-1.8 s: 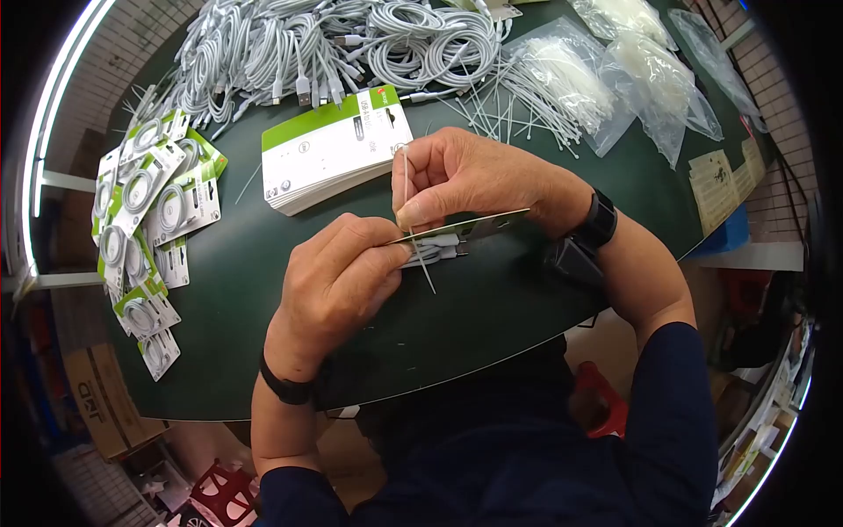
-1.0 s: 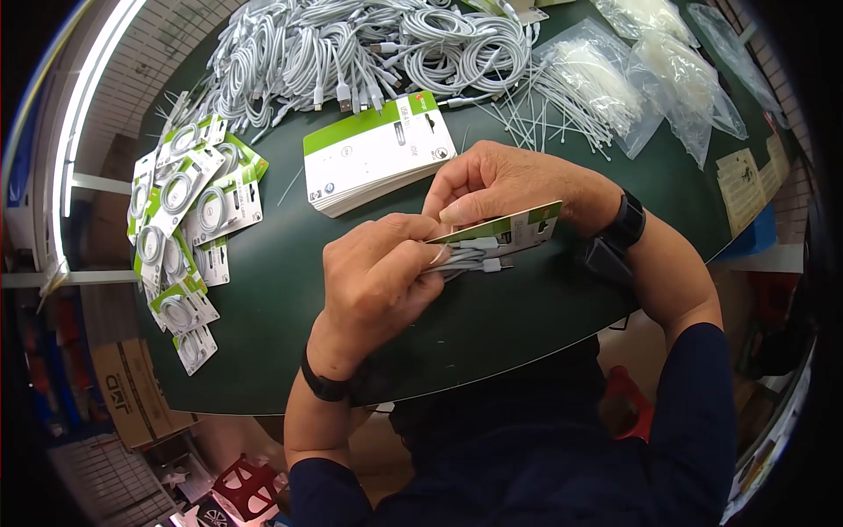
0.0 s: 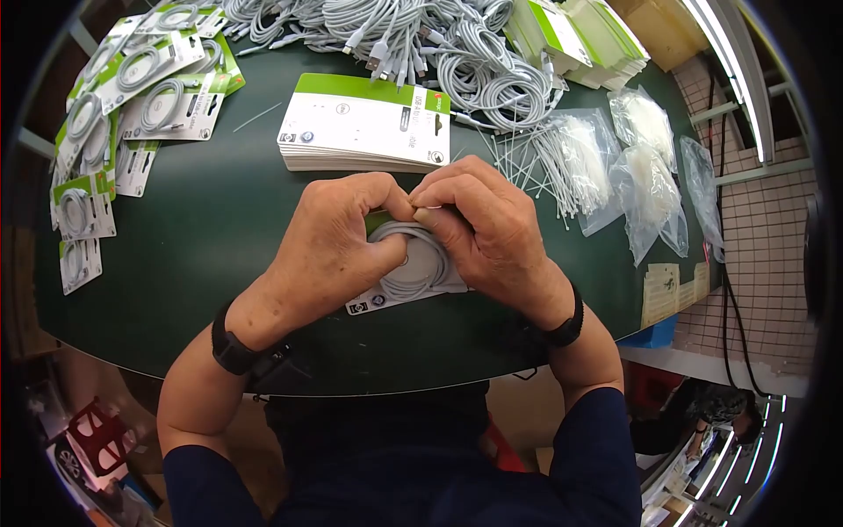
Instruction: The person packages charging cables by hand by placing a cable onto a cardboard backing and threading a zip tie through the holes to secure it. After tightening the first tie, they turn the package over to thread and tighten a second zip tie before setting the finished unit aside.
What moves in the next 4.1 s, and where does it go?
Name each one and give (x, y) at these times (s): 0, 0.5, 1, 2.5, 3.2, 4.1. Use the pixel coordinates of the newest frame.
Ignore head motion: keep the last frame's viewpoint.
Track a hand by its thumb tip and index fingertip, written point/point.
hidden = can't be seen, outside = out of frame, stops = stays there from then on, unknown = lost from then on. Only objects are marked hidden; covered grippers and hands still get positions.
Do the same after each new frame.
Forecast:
green and white cardboard backing card: (419, 261) (422, 258) (420, 261) (430, 284) stops
coiled white charging cable: (410, 261) (411, 259) (413, 259) (423, 281) stops
white zip tie: (412, 215) (413, 221) (425, 202) (433, 215) stops
left hand: (394, 237)/(402, 219) (396, 235)/(403, 217) (398, 230)/(409, 214) (407, 257)/(413, 247) stops
right hand: (419, 217)/(426, 202) (436, 233)/(416, 204) (426, 230)/(415, 186) (432, 185)/(444, 186) (437, 171)/(447, 174) (447, 165)/(454, 170)

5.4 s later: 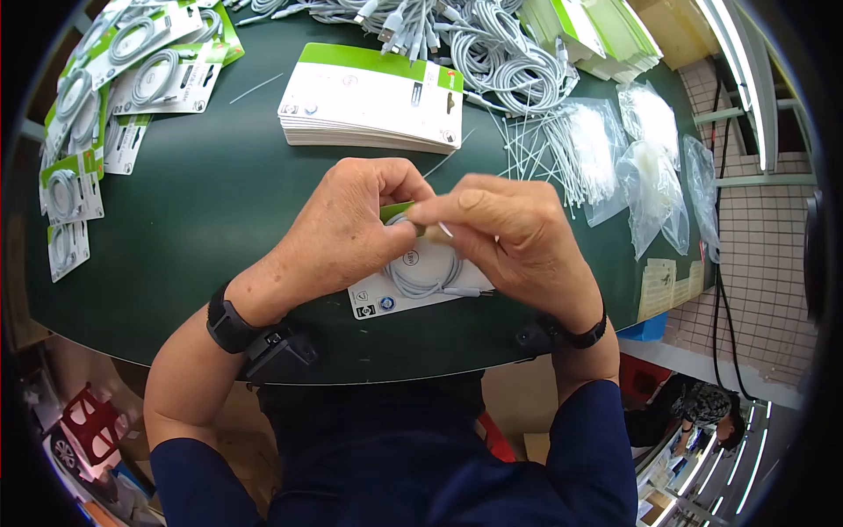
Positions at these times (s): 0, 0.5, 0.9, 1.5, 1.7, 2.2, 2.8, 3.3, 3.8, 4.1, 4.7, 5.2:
green and white cardboard backing card: (428, 258) (430, 248) (426, 242) (426, 244) (427, 243) (424, 243) (425, 242) (424, 243) (424, 243) (424, 243) (431, 248) (465, 238)
coiled white charging cable: (421, 257) (418, 245) (414, 240) (415, 243) (416, 242) (415, 242) (415, 241) (416, 242) (416, 243) (415, 242) (416, 248) (429, 248)
white zip tie: (441, 228) (434, 212) (443, 220) (441, 221) (442, 220) (436, 219) (435, 217) (437, 220) (436, 219) (435, 219) (429, 220) (429, 210)
left hand: (414, 230)/(426, 212) (402, 216)/(419, 200) (397, 213)/(418, 196) (395, 215)/(417, 199) (396, 215)/(418, 199) (395, 215)/(417, 198) (398, 214)/(414, 199) (397, 215)/(414, 200) (397, 216)/(414, 200) (398, 216)/(414, 202) (400, 223)/(420, 209) (405, 220)/(434, 201)
right hand: (442, 226)/(419, 207) (448, 243)/(423, 230) (453, 238)/(439, 244) (450, 239)/(449, 246) (451, 241)/(450, 249) (446, 239)/(444, 246) (447, 242)/(445, 250) (448, 241)/(447, 251) (444, 239)/(447, 246) (443, 238)/(442, 245) (441, 235)/(434, 239) (516, 167)/(501, 149)

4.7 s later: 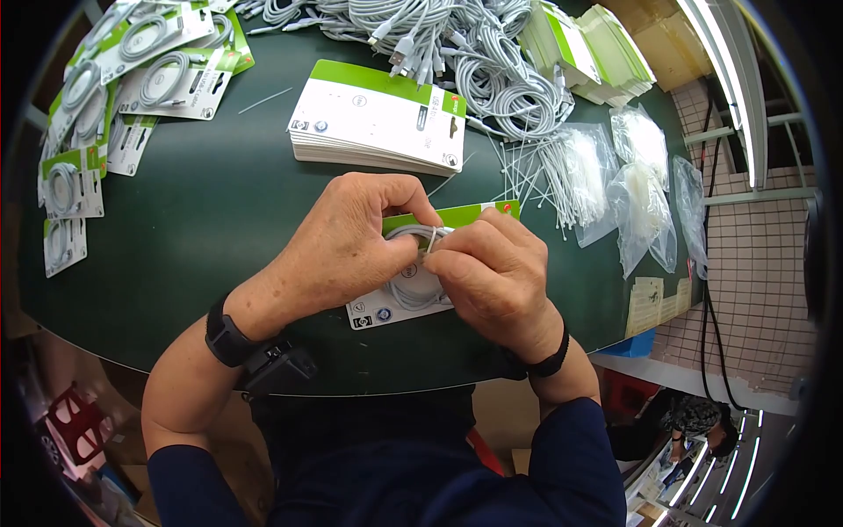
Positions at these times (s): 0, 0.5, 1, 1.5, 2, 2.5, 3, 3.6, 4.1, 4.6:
green and white cardboard backing card: (432, 267) (466, 259) (471, 268) (476, 286) (481, 283) (474, 282) (455, 246) (440, 248) (431, 252) (464, 198)
coiled white charging cable: (418, 267) (433, 268) (437, 275) (440, 290) (449, 286) (459, 286) (426, 253) (418, 257) (424, 256) (469, 201)
white zip tie: (432, 241) (433, 232) (438, 246) (438, 261) (455, 238) (452, 232) (442, 184) (421, 186) hidden hidden
left hand: (404, 243)/(422, 230) (410, 240)/(439, 224) (413, 248)/(442, 232) (414, 265)/(450, 252) (430, 290)/(476, 264) (440, 292)/(479, 267) (424, 248)/(453, 213) (419, 249)/(438, 213) (424, 243)/(442, 209) (456, 222)/(420, 117)
right hand: (442, 255)/(437, 259) (514, 193)/(500, 175) (486, 257)/(445, 231) (450, 252)/(456, 235) (473, 221)/(482, 219) (475, 218)/(479, 217) (541, 200)/(552, 184) (466, 243)/(482, 222) (433, 253)/(443, 187) (484, 196)/(507, 153)

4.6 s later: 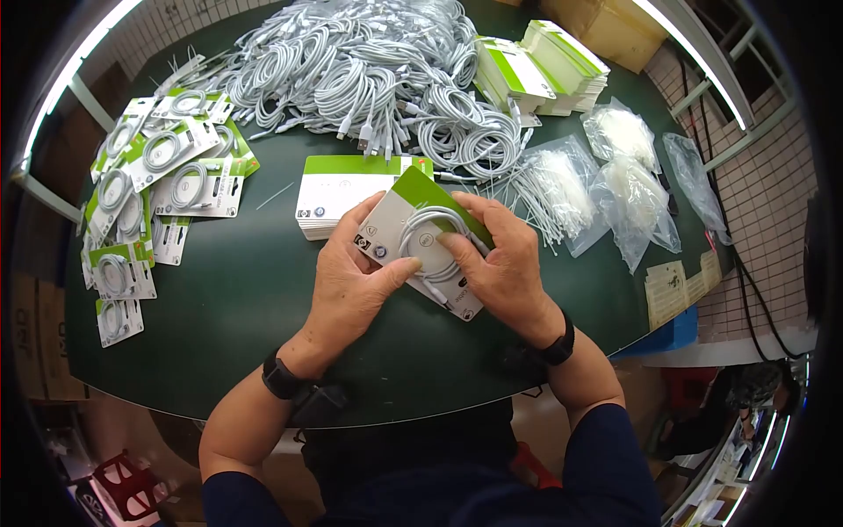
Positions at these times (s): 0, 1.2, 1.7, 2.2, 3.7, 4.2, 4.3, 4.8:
green and white cardboard backing card: (428, 244) (417, 273) (404, 266) (400, 263) (386, 260) (392, 263) (391, 262) (372, 216)
coiled white charging cable: (432, 245) (420, 271) (402, 262) (399, 259) (392, 250) (398, 257) (398, 255) (375, 225)
white zip tie: (434, 230) (434, 230) (434, 230) (434, 230) (434, 230) (434, 230) (434, 230) (456, 216)
left hand: (421, 264)/(382, 189) (415, 260)/(398, 225) (389, 240)/(351, 190) (387, 236)/(341, 184) (374, 227)/(371, 217) (382, 235)/(383, 223) (382, 234)/(384, 221) (340, 216)/(344, 193)
right hand: (445, 238)/(455, 197) (426, 249)/(417, 232) (413, 238)/(414, 220) (407, 240)/(405, 221) (412, 283)/(399, 272) (414, 293)/(402, 282) (412, 294)/(403, 284) (476, 212)/(478, 201)

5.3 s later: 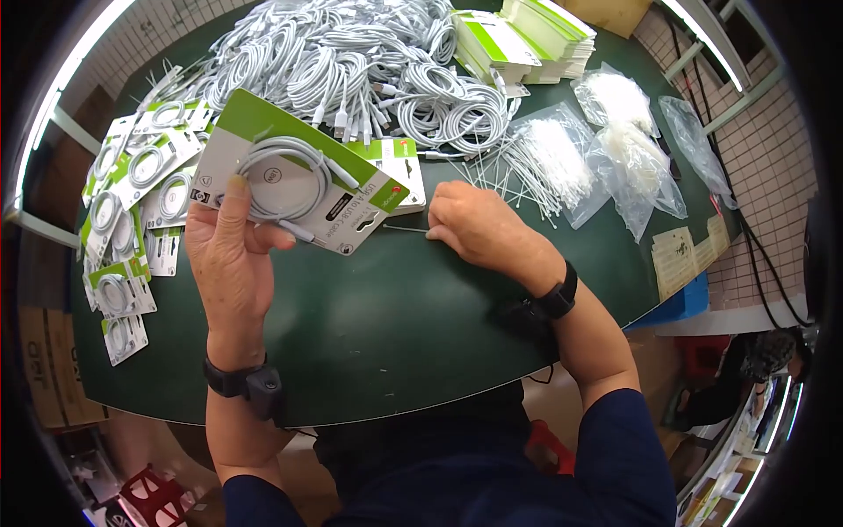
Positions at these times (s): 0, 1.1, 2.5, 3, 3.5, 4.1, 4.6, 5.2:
green and white cardboard backing card: (295, 174) (356, 209) (351, 207) (357, 212) (387, 278) (373, 261) (389, 276) (394, 256)
coiled white charging cable: (282, 179) hidden hidden hidden hidden (381, 267) (393, 273) (398, 261)
white zip tie: (320, 158) hidden (345, 167) (354, 170) (371, 216) (403, 225) hidden hidden
white zip tie: (415, 229) (450, 182) (459, 288) (444, 281) (458, 286) (417, 271) (387, 260) (396, 251)
left hand: (233, 184)/(241, 159) (366, 238)/(356, 226) (376, 254)/(359, 242) (386, 264)/(371, 251) (398, 310)/(401, 302) (342, 225)/(355, 219) (359, 228)/(372, 218) (381, 241)/(374, 208)
right hand: (433, 236)/(438, 225) (449, 193)/(453, 191) (416, 278)/(425, 268) (414, 265)/(415, 260) (434, 307)/(433, 294) (448, 218)/(447, 206) (400, 262)/(387, 260) (402, 253)/(414, 249)

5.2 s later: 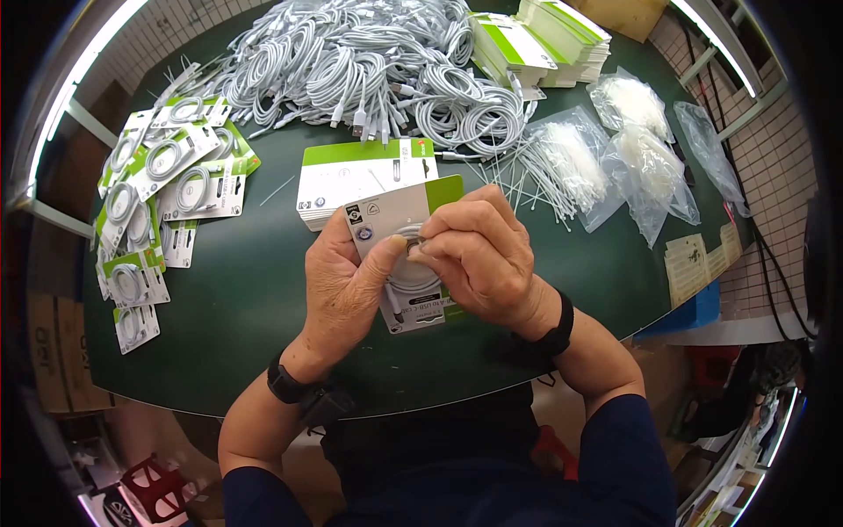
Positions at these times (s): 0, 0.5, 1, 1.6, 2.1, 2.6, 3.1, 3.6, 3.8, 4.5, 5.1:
green and white cardboard backing card: (410, 253) (400, 247) (403, 252) (420, 269) (416, 263) (413, 262) (414, 263) (413, 262) (414, 264) (414, 272) (439, 282)
coiled white charging cable: (414, 258) (410, 249) (412, 254) (423, 267) (416, 265) (413, 264) (414, 265) (414, 266) (415, 267) (418, 278) (444, 289)
white zip tie: (412, 248) (400, 268) (419, 299) (436, 222) (421, 258) (420, 259) (421, 259) (420, 260) (421, 259) (427, 264) (457, 275)
left hand: (398, 238)/(392, 206) (385, 229)/(377, 201) (391, 232)/(384, 204) (409, 244)/(404, 217) (406, 243)/(399, 214) (402, 243)/(395, 213) (405, 245)/(396, 218) (404, 245)/(396, 215) (405, 245)/(397, 218) (414, 252)/(406, 224) (438, 276)/(428, 251)
right hand: (418, 251)/(430, 246) (399, 317)/(410, 310) (414, 291)/(406, 286) (432, 230)/(438, 217) (437, 261)/(420, 253) (431, 260)/(418, 262) (431, 253)/(422, 253) (429, 252)/(421, 253) (427, 244)/(420, 244) (437, 245)/(419, 240) (450, 239)/(453, 239)

